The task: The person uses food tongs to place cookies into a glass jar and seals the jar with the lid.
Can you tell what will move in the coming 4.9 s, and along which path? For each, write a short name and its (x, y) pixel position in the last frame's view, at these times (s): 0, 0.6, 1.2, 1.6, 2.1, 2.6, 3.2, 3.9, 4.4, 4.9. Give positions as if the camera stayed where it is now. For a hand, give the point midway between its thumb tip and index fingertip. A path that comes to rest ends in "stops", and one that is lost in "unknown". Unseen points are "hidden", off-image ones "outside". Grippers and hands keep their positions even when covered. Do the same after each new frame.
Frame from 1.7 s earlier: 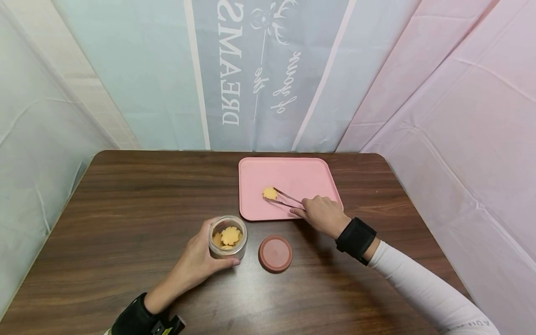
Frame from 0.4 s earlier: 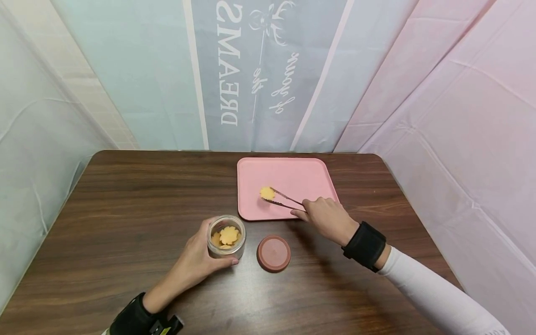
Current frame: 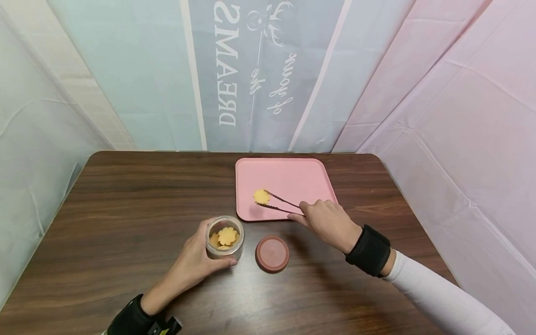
metal food tongs: (291, 208) (296, 211) (291, 221) (281, 236) (276, 242) (279, 241) (294, 231) (317, 213) (324, 208) (333, 206)
yellow flower-shaped cookie: (261, 196) (257, 199) (246, 211) (234, 225) (228, 233) (219, 241) stops
right hand: (304, 220) (306, 225) (301, 234) (292, 245) (284, 248) (285, 249) (297, 241) (317, 224) (325, 217) (334, 214)

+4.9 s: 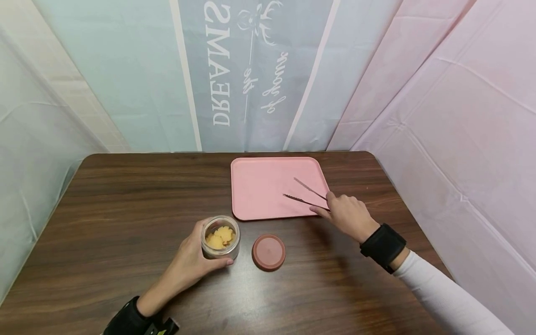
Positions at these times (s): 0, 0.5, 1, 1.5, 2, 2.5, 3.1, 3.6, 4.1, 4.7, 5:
right hand: (328, 212) (335, 211) (337, 213) (338, 212) (337, 212) (336, 213) (337, 210) (308, 218) (272, 255) (265, 262) (266, 255)

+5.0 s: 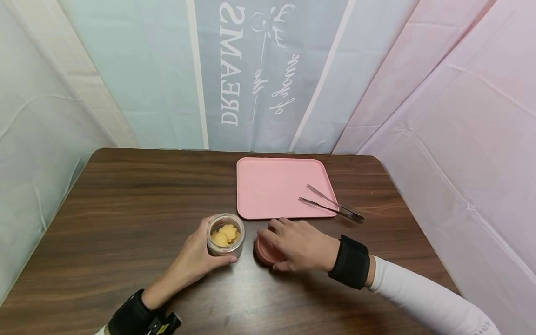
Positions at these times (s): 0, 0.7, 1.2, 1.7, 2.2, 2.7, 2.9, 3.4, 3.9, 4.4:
round reddish-brown jar lid: (270, 248) (251, 226) (227, 230) (223, 235) stops
right hand: (270, 254) (249, 235) (229, 237) (223, 241) (221, 239) (222, 244) (221, 244) (216, 241) (226, 244) (225, 245)

